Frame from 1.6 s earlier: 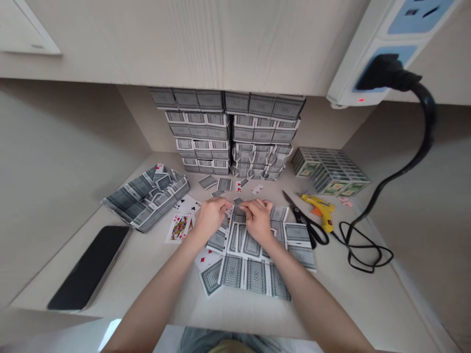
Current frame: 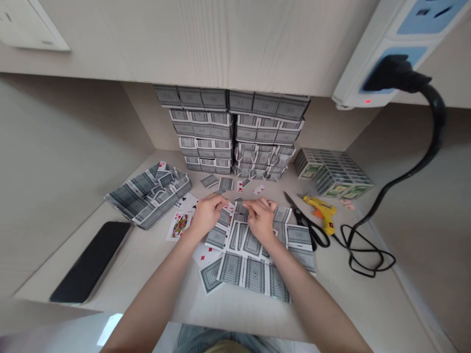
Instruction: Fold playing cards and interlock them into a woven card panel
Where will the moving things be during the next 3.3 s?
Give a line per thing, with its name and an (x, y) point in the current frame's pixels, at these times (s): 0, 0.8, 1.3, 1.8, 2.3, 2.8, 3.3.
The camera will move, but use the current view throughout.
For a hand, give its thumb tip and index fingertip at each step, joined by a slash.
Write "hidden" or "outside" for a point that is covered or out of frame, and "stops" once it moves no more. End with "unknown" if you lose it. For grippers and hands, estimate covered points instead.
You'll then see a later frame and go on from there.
left hand: (224, 203)/(230, 205) (227, 207)/(227, 208) (222, 210)/(228, 210) (220, 211)/(227, 210) (223, 210)/(228, 211) (226, 212)/(233, 205) (229, 217)/(239, 191)
right hand: (250, 206)/(242, 208) (239, 209)/(240, 200) (238, 212)/(236, 199) (241, 208)/(238, 209) (243, 206)/(238, 207) (240, 208)/(236, 208) (237, 209)/(234, 208)

